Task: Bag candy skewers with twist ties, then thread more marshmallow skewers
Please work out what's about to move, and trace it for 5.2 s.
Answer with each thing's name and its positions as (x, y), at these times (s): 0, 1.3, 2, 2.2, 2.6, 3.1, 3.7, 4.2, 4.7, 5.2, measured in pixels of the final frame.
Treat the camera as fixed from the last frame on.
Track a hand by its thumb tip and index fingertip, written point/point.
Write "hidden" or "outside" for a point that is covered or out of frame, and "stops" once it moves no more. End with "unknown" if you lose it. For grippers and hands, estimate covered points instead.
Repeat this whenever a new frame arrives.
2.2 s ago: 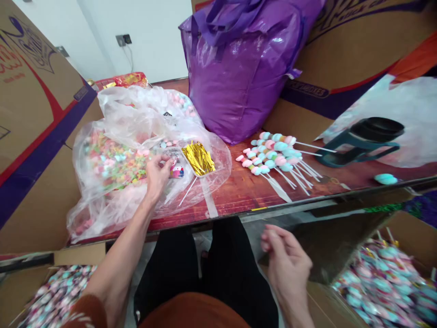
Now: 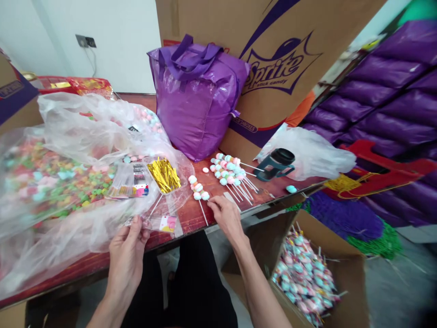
clear printed candy wrapper: (154, 222) (144, 212) (138, 215) (135, 216) (139, 220) (139, 225) (137, 223) (138, 218) (141, 217) (142, 215)
marshmallow skewer with pink base: (201, 190) (205, 193) (177, 221) (177, 222) (172, 228) (165, 236) (154, 235) (151, 232) (151, 230) (147, 225)
left hand: (144, 217)/(139, 222) (129, 206)/(131, 216) (122, 208)/(126, 219) (120, 208)/(124, 221) (121, 213)/(126, 220) (128, 216)/(131, 223) (139, 218)/(142, 219) (142, 219)/(148, 220) (152, 225)/(156, 222) (150, 222)/(154, 223)
right hand: (211, 201)/(207, 203) (220, 214)/(217, 215) (204, 241)/(200, 243) (203, 241)/(199, 245) (200, 246)/(195, 250) (189, 253)/(186, 259) (175, 259)/(168, 265) (166, 254)/(163, 262) (166, 254)/(162, 264) (159, 266)/(159, 279)

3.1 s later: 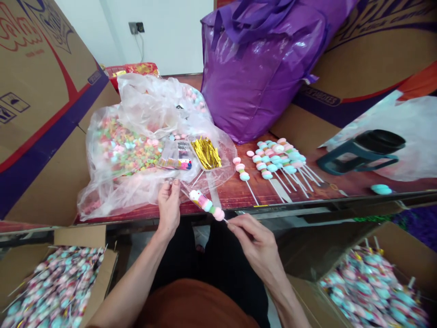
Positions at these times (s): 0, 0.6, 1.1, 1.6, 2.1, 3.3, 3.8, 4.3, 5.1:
clear printed candy wrapper: (186, 190) (185, 188) (186, 184) (189, 184) (189, 182) (195, 186) (188, 180) (165, 167) (175, 172)
marshmallow skewer with pink base: (207, 205) (198, 201) (197, 198) (197, 197) (193, 192) (195, 186) (188, 179) (165, 168) (175, 173)
left hand: (179, 180)/(179, 188) (188, 183)/(189, 186) (191, 184)/(194, 188) (200, 190)/(200, 191) (197, 189)/(198, 191) (205, 204)/(208, 207) (198, 212)/(202, 201) (171, 183)/(176, 187) (176, 186)/(175, 187)
right hand: (231, 224)/(227, 228) (217, 225)/(210, 228) (210, 218)/(205, 225) (208, 219)/(204, 226) (202, 227)/(201, 237) (199, 219)/(197, 233) (194, 198)/(192, 209) (200, 170)/(199, 178) (211, 155)/(206, 149)

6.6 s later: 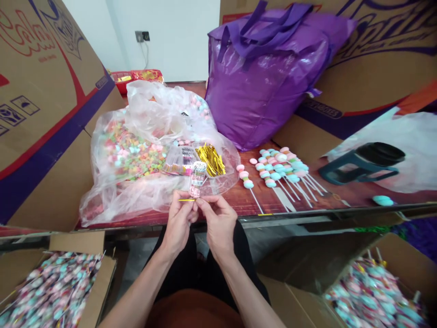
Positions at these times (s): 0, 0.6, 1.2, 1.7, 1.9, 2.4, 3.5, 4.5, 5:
clear printed candy wrapper: (197, 179) (207, 190) (215, 194) (210, 191) (215, 193) (204, 192) hidden hidden hidden
marshmallow skewer with pink base: (197, 180) (207, 191) (215, 195) (210, 192) (215, 194) (205, 194) hidden hidden hidden
gold twist tie: (188, 200) (202, 213) (205, 216) (208, 218) (210, 213) (227, 221) hidden hidden hidden
clear printed candy wrapper: hidden hidden hidden hidden hidden hidden (206, 194) (213, 205) (206, 190)
left hand: (196, 199)/(189, 199) (202, 207)/(195, 211) (209, 213)/(207, 209) (211, 211)/(205, 213) (212, 209)/(211, 209) (227, 214)/(227, 228) (206, 191)/(204, 189) (213, 197)/(198, 203) (199, 181)/(193, 188)
right hand: (197, 198)/(200, 200) (203, 211)/(205, 215) (204, 209)/(207, 213) (211, 216)/(201, 215) (215, 216)/(209, 218) (233, 224)/(221, 216) (207, 198)/(203, 195) (231, 207)/(236, 227) (282, 192)/(277, 192)

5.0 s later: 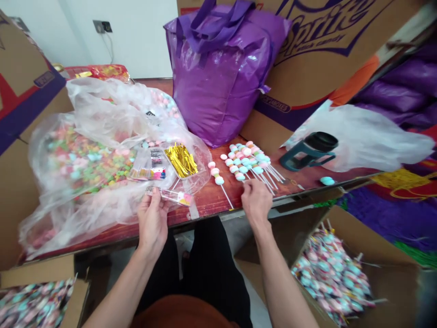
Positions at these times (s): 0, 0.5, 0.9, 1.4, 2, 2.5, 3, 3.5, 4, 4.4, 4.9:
clear printed candy wrapper: (171, 196) (154, 196) (161, 205) (170, 211) (153, 202) (126, 190) (143, 182) (152, 188) (169, 192) (165, 194) (168, 198)
marshmallow skewer with blue base: (234, 169) (194, 210) (186, 219) (180, 223) (154, 206) (124, 190) (141, 182) (151, 189) (168, 194) (163, 196) (166, 200)
gold twist tie: hidden hidden hidden hidden hidden hidden (189, 161) (180, 188) (158, 214) (152, 208) (156, 215)
left hand: (161, 188)/(158, 195) (142, 184)/(145, 197) (149, 195)/(150, 198) (166, 203)/(169, 203) (166, 208)/(171, 209) (140, 207)/(148, 202) (148, 199)/(148, 199) (149, 201)/(146, 203) (162, 215)/(161, 217) (159, 210)/(157, 216) (161, 215)/(162, 219)
right hand: (248, 186)/(244, 186) (220, 227)/(216, 231) (216, 232)/(211, 236) (191, 226)/(187, 230) (177, 226)/(176, 239) (166, 203)/(170, 217) (195, 166)/(192, 166) (181, 187)/(182, 190) (161, 216)/(168, 222) (161, 215)/(165, 221) (167, 217)/(169, 222)

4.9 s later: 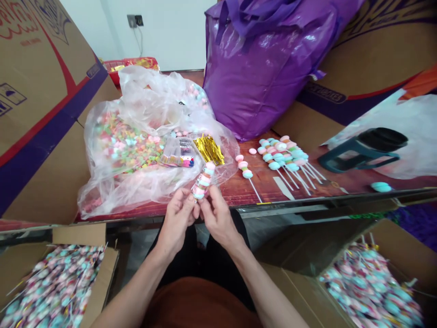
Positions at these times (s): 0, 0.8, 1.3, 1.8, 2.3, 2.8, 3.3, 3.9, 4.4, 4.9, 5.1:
clear printed candy wrapper: (203, 181) (201, 180) (197, 176) (220, 197) (263, 191) hidden hidden hidden hidden hidden hidden
marshmallow skewer with blue base: (203, 182) (201, 181) (197, 178) (220, 197) (263, 192) hidden hidden hidden hidden hidden hidden
gold twist tie: (192, 195) (198, 205) (202, 203) (233, 208) (264, 221) hidden hidden hidden hidden hidden hidden
pink, yellow and blue marshmallow skewer: (244, 167) (244, 167) (244, 167) (244, 167) (244, 167) (244, 167) (252, 166) (259, 180) (258, 180) (257, 181) (254, 180)
pink marshmallow: (253, 151) (253, 151) (253, 151) (253, 151) (253, 151) (253, 151) (258, 146) (252, 168) stops
left hand: (199, 195)/(196, 200) (201, 200)/(197, 200) (200, 197)/(195, 199) (211, 195)/(222, 218) (267, 215)/(270, 217) (247, 152)/(248, 158) (256, 147)/(259, 147) (250, 165)/(253, 172) (249, 166)/(252, 170) (255, 169)/(254, 173) (254, 169)/(252, 176)
right hand: (201, 198)/(203, 204) (203, 206)/(191, 203) (204, 200)/(195, 205) (231, 203)/(226, 207) (265, 227)/(260, 223) (314, 212)/(307, 211) (262, 181)/(256, 183) (275, 196)/(264, 199) (275, 196)/(265, 200) (269, 195)/(260, 200) (266, 193)/(257, 197)

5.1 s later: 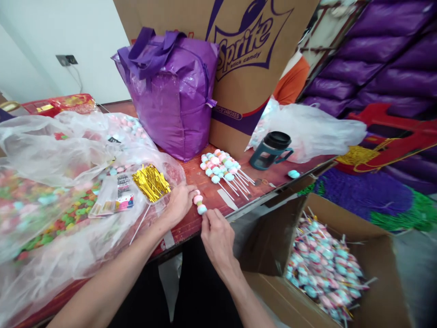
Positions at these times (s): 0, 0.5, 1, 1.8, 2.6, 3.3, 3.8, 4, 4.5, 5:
pink, yellow and blue marshmallow skewer: (199, 202) (194, 204) (193, 205) (189, 203) stops
bunch of marshmallow skewers: (220, 167) (220, 167) (216, 167) (202, 180) stops
pink, green and blue marshmallow skewer: hidden hidden hidden hidden (220, 186) (192, 220) (173, 242) (170, 244) (179, 217) (179, 212)
pale blue marshmallow: hidden hidden hidden (201, 155) (206, 152) (179, 202) (167, 225) (167, 227) (172, 207) (170, 204)
left hand: (196, 191)/(198, 197) (186, 191)/(190, 198) (188, 194)/(194, 193) (185, 165)/(192, 167) (205, 155)/(208, 156) (179, 204)/(187, 197) (167, 227)/(171, 214) (165, 229)/(170, 218) (147, 230)/(152, 213) (92, 247)/(95, 233)
right hand: (209, 214)/(203, 220) (221, 195)/(219, 202) (216, 165)/(221, 157) (209, 178)/(215, 171) (234, 196)/(229, 200) (212, 241)/(206, 246) (189, 258)/(183, 272) (184, 258)/(179, 276) (191, 230)/(190, 237) (194, 228)/(196, 222)

